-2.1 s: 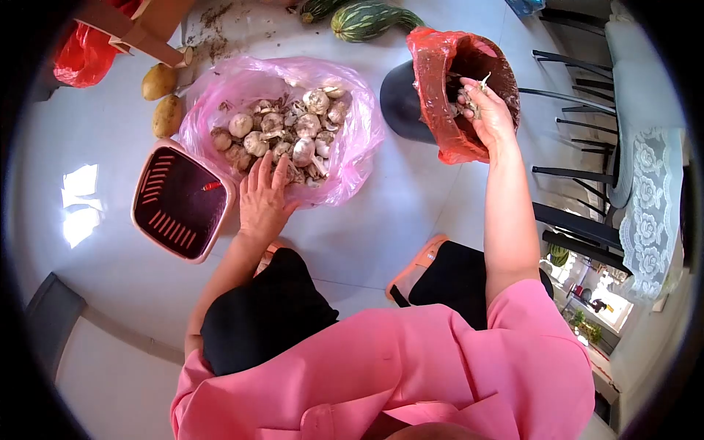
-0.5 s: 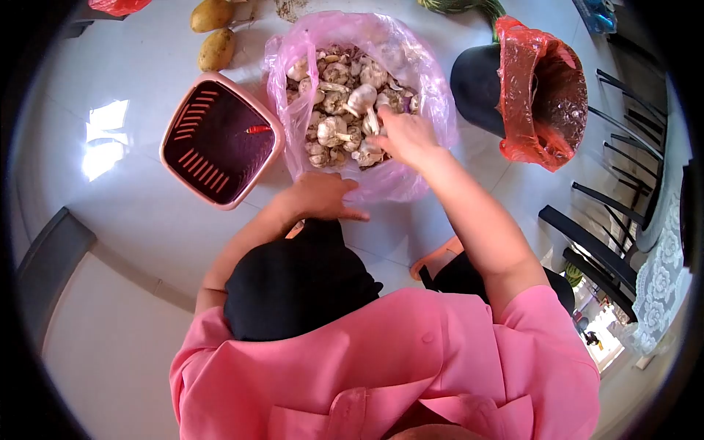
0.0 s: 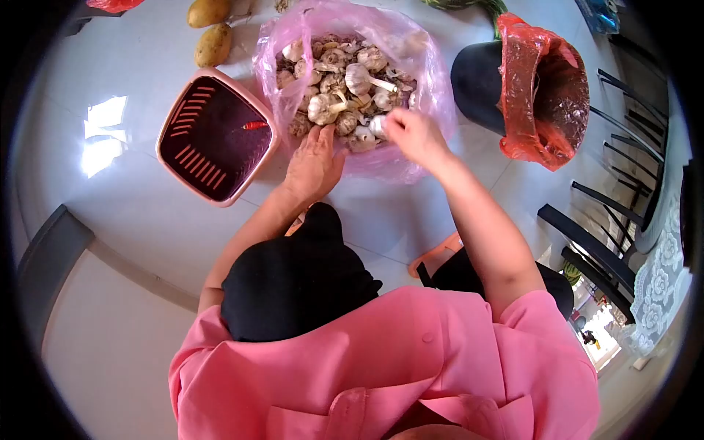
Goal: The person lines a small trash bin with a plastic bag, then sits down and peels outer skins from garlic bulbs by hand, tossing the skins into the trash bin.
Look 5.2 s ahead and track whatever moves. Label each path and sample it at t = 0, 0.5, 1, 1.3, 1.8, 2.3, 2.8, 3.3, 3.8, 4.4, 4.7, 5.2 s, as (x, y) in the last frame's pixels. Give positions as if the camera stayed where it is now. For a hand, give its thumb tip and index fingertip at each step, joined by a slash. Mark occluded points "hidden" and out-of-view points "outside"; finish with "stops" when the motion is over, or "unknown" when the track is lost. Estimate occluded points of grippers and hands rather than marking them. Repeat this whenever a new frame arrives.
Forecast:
small red chili pepper: hidden hidden hidden hidden (383, 153) (389, 127) (393, 117) (398, 108) stops
small clump of garlic skins: hidden hidden hidden hidden hidden (362, 165) (397, 150) (553, 112) hidden hidden hidden hidden
strip of white garlic skin: hidden hidden hidden hidden hidden hidden hidden hidden hidden (392, 124) (488, 85) hidden
left hand: (345, 154)/(329, 129) (349, 195)/(348, 173) (366, 195)/(381, 188) (369, 208)/(377, 196) (366, 167)/(364, 152) (368, 172)/(362, 161) (378, 147)/(387, 164) (337, 153)/(338, 128) (327, 138)/(330, 125) (324, 153)/(323, 146) (345, 151)/(345, 127) (337, 124)/(335, 123)
right hand: (385, 120)/(388, 122) (390, 147)/(380, 118) (386, 149)/(386, 128) (376, 154)/(378, 132) (399, 143)/(393, 142) (394, 130)/(392, 133) (384, 161)/(388, 148) (558, 111)/(568, 102) (362, 120)/(354, 109) (380, 127)/(382, 125) (505, 87)/(506, 84) (525, 101)/(523, 88)

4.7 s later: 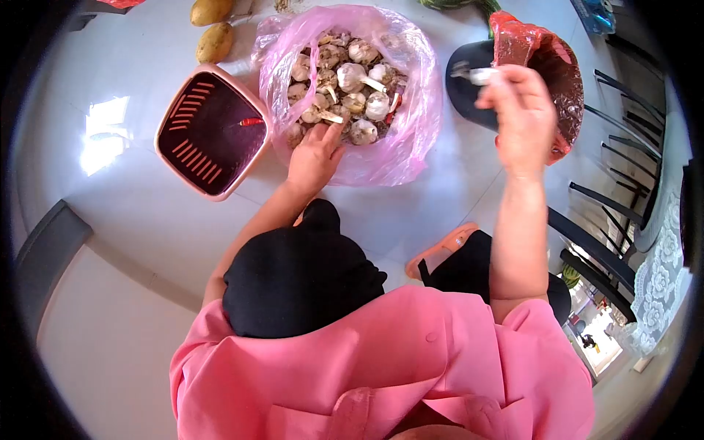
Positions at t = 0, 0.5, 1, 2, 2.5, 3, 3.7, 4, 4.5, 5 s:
white garlic bulb: (363, 132) (363, 132) (349, 134) (584, 127) (579, 119) (595, 136) (575, 114) (566, 106) (566, 109) (566, 113)
left hand: (340, 146)/(341, 122) (332, 120)/(330, 119) (336, 122)/(344, 126) (574, 103)/(579, 116) (568, 104)/(576, 108) (557, 91)/(567, 95) (578, 90)/(570, 103) (571, 102)/(568, 106) (556, 87)/(563, 107) (546, 84)/(551, 94)
right hand: (494, 76)/(495, 73) (515, 90)/(513, 78) (343, 129)/(344, 123) (595, 118)/(582, 120) (590, 112)/(577, 114) (600, 114)/(589, 123) (569, 99)/(555, 97) (577, 92)/(560, 102) (574, 100)/(552, 100) (563, 114)/(561, 106)

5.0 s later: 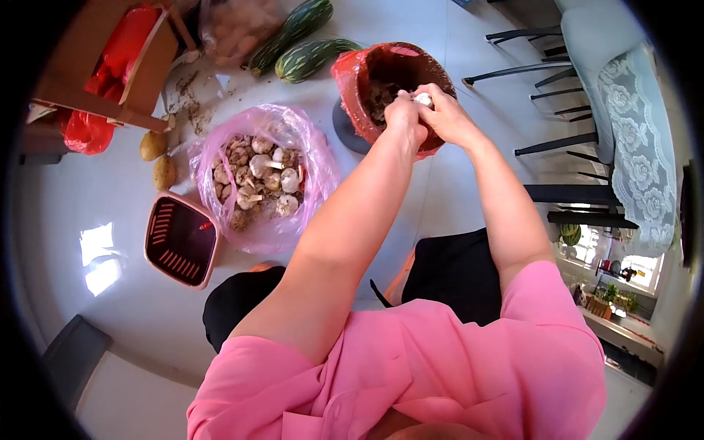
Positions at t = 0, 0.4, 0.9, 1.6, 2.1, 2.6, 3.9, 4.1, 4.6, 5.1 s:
pink plastic bag of garlic: (264, 178) (264, 178) (264, 178) (264, 178) (264, 178) (264, 178) (241, 169) (237, 163) (251, 165) (248, 163)
white garlic bulb: (422, 100) (428, 95) (423, 95) (409, 100) (418, 94) (446, 96) (286, 118) (279, 120) hidden hidden
left hand: (397, 89)/(410, 93) (440, 95)/(446, 95) (409, 86)/(422, 93) (401, 83)/(407, 83) (405, 82)/(409, 85) (420, 129)/(416, 113) (201, 167)/(199, 147) (203, 174)/(194, 152) (257, 194)/(250, 172) (255, 208)/(250, 193)
right hand: (417, 104)/(419, 97) (435, 82)/(429, 98) (414, 96)/(415, 94) (430, 95)/(428, 74) (411, 98)/(414, 85) (439, 96)/(445, 78) (284, 113)/(290, 84) (276, 128)/(276, 106) (303, 165)/(304, 152) (279, 182)/(271, 173)

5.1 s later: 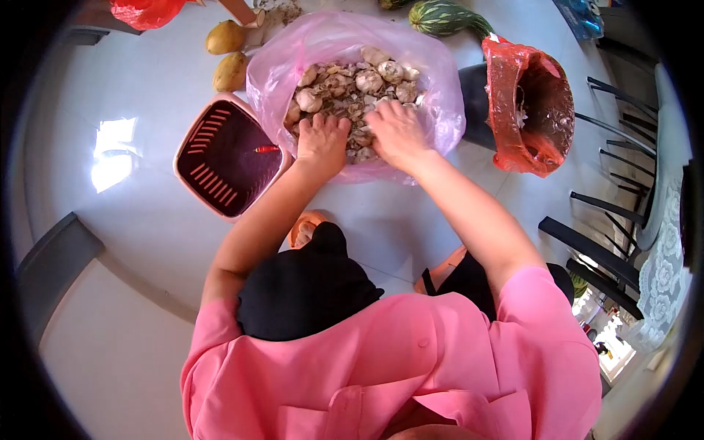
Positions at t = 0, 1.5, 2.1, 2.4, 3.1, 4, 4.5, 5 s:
pink plastic bag of garlic: (354, 97) (363, 114) (367, 110) (358, 117) stops
large handful of dry garlic skins: hidden hidden hidden hidden (340, 88) (341, 95) (361, 102) (546, 122)
left hand: (337, 150)/(337, 131) (327, 131)/(327, 120) (331, 91)/(343, 59) (331, 89)/(341, 59) (317, 70)/(322, 59) (333, 103)/(338, 87) (351, 107)/(357, 94) (559, 108)/(551, 105)
right hand: (380, 132)/(373, 118) (413, 114)/(418, 90) (394, 91)/(392, 88) (389, 81)/(389, 73) (343, 109)/(339, 67) (338, 108)/(337, 84) (363, 111)/(355, 90) (551, 111)/(552, 91)

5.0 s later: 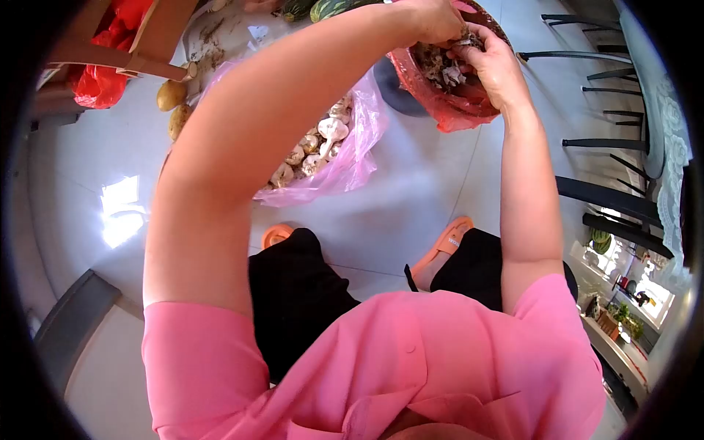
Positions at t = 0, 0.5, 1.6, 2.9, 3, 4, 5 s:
pink plastic bag of garlic: (303, 132) (303, 132) (298, 133) (283, 137) (285, 137) (277, 136) (273, 137)
large handful of dry garlic skins: (453, 57) (439, 64) hidden hidden hidden hidden hidden
left hand: (463, 36)/(457, 38) (366, 65)/(375, 43) (294, 205)/(297, 196) (229, 112)/(226, 97) (232, 103)/(231, 95) (219, 102)/(214, 104) (242, 128)/(227, 119)
right hand: (457, 43)/(453, 23) (467, 57)/(468, 56) (354, 171)/(355, 144) (245, 108)/(241, 95) (243, 107)/(238, 100) (246, 132)/(227, 120) (271, 129)/(254, 109)

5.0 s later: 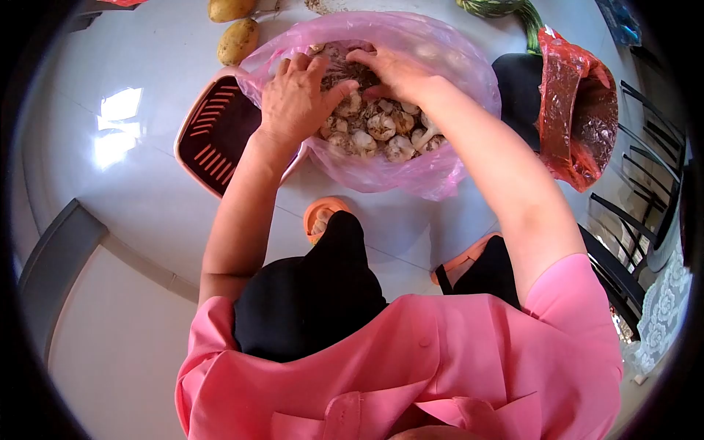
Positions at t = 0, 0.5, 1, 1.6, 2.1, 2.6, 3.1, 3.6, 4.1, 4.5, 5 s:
pink plastic bag of garlic: (372, 103) (372, 103) (382, 104) (383, 104) (383, 104) (380, 87) (385, 50) (385, 63) (386, 69) (388, 66) (395, 70)
handful of garlic skin crumbs: (354, 75) (374, 66) (419, 91) (597, 133) hidden hidden hidden hidden hidden hidden hidden
left hand: (349, 83)/(324, 61) (351, 100)/(339, 83) (351, 92)/(338, 68) (368, 107)/(365, 85) (369, 100)/(375, 79) (373, 48)/(370, 36) (377, 32)/(374, 11) (390, 154)/(398, 111) (355, 127)/(354, 96) (328, 117)/(329, 77) (328, 130)/(326, 89)
right hand: (366, 89)/(351, 58) (364, 74)/(363, 65) (409, 96)/(408, 88) (591, 128)/(591, 117) (609, 132)/(606, 124) (455, 69)/(455, 49) (448, 78)/(434, 57) (441, 151)/(433, 125) (420, 123)/(434, 104) (422, 97)/(445, 75) (455, 68)/(455, 71)

